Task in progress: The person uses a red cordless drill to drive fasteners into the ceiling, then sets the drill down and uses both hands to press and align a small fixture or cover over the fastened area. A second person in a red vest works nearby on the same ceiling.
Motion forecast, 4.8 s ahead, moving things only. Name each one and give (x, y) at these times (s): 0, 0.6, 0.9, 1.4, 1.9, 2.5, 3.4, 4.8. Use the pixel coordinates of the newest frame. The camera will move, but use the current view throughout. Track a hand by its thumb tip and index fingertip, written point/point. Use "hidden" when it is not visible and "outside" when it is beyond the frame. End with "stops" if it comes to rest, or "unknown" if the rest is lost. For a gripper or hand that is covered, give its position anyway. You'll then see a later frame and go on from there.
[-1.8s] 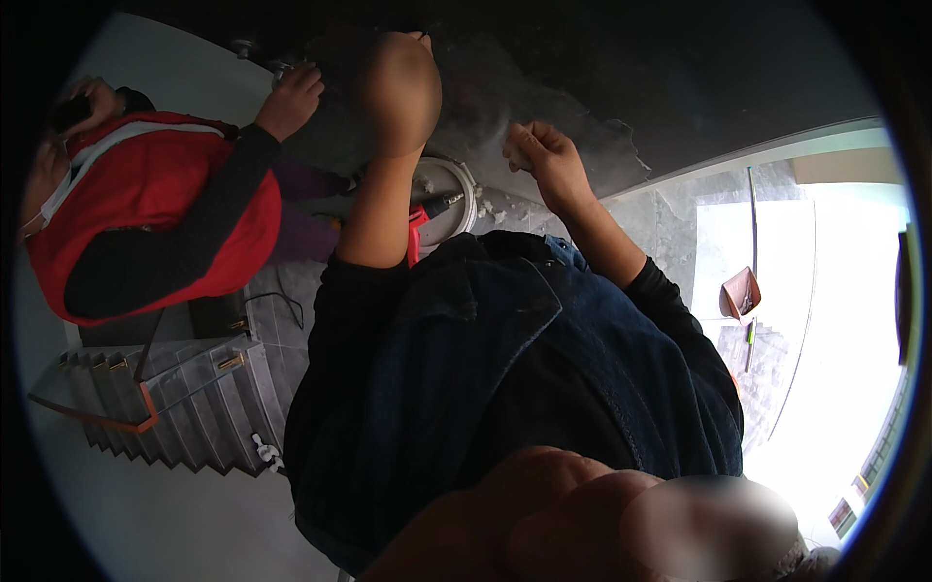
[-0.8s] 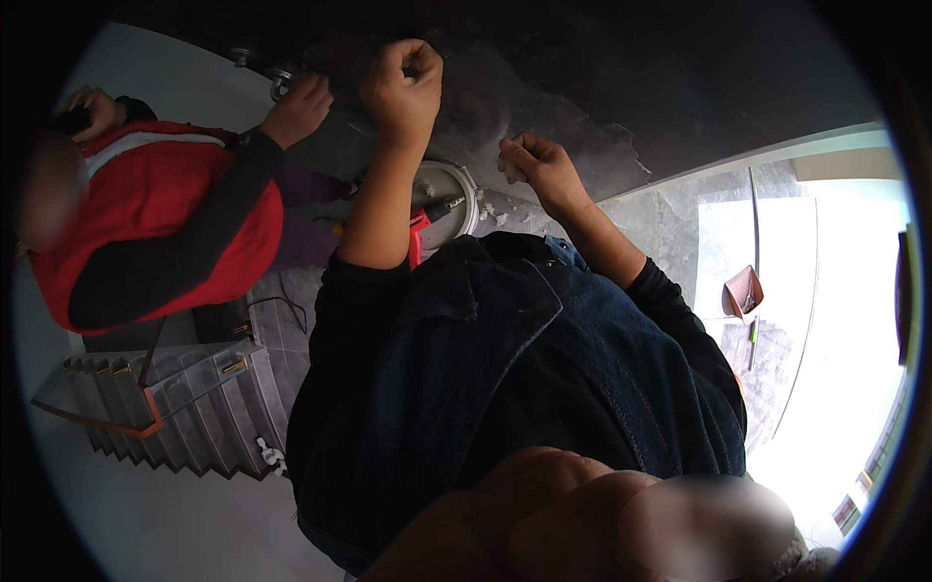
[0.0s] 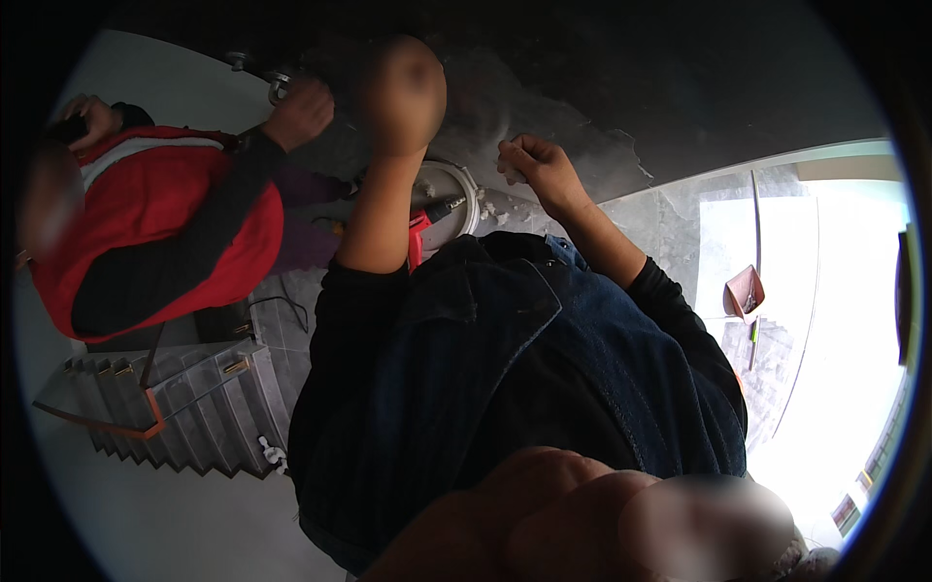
left hand: (423, 54)/(421, 50) (427, 65)/(426, 62) (426, 75)/(427, 71) (390, 70)/(393, 73) (369, 44)/(375, 48) (370, 41)/(370, 46) (369, 39)/(372, 43) (378, 43)/(376, 52)

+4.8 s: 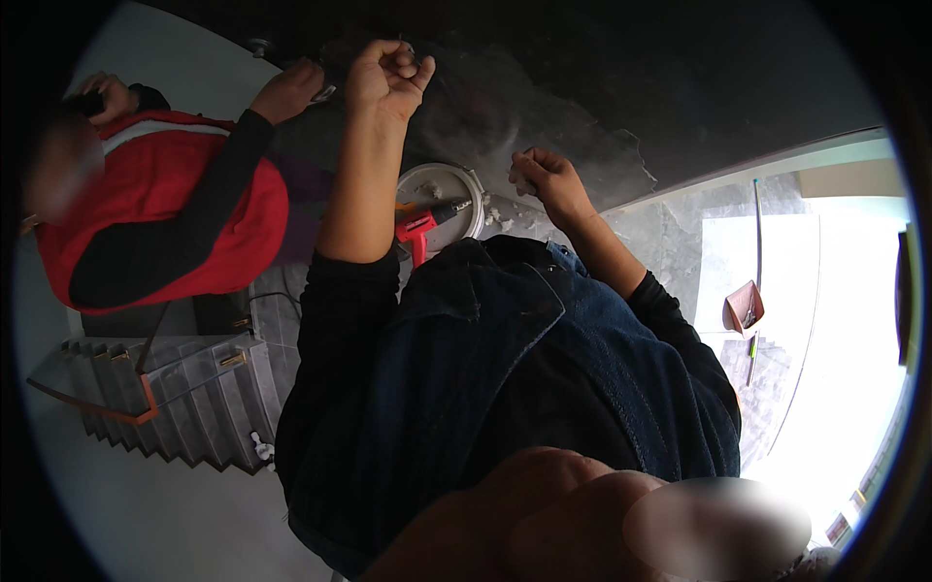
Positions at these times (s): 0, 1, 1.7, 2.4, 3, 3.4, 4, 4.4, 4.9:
translucent plastic film scrap: (521, 182) (520, 180) (519, 180) (523, 139) (519, 160) (516, 160) (520, 181) stops
left hand: (397, 40)/(395, 48) (400, 42)/(401, 49) (441, 68)/(455, 60) (508, 143)/(509, 131) (517, 159)/(509, 131) (514, 160)/(507, 132) (451, 52)/(466, 56) (459, 34)/(463, 44) (460, 34)/(463, 44)
right hand: (517, 155)/(515, 169) (516, 155)/(513, 168) (516, 153)/(514, 167) (529, 122)/(524, 128) (526, 154)/(520, 156) (526, 164)/(524, 162) (519, 163)/(513, 166) stops

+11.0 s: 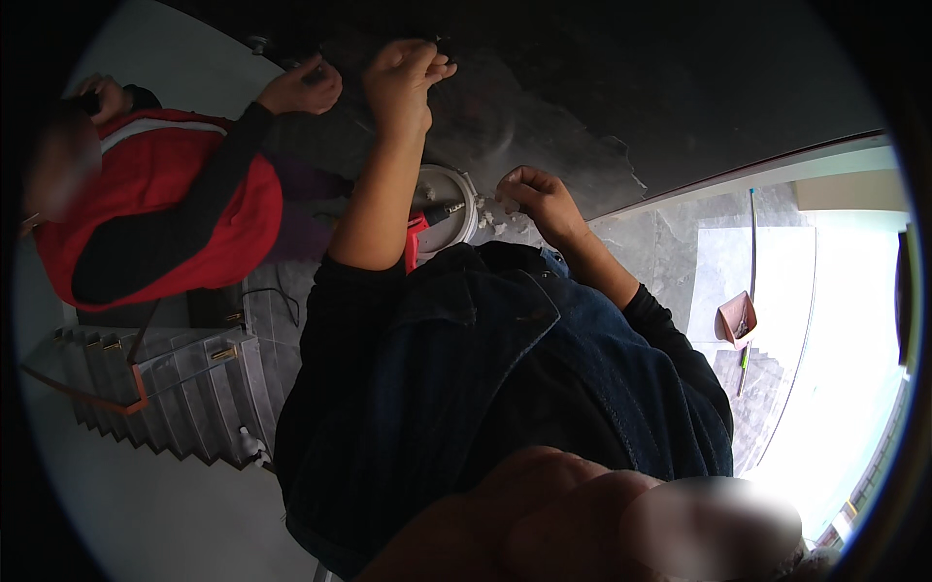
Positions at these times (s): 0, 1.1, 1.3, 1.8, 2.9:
left hand: (432, 44)/(432, 45) (432, 47)/(433, 48) (429, 53)/(430, 53) (443, 43)/(454, 43) (438, 45)/(443, 49)

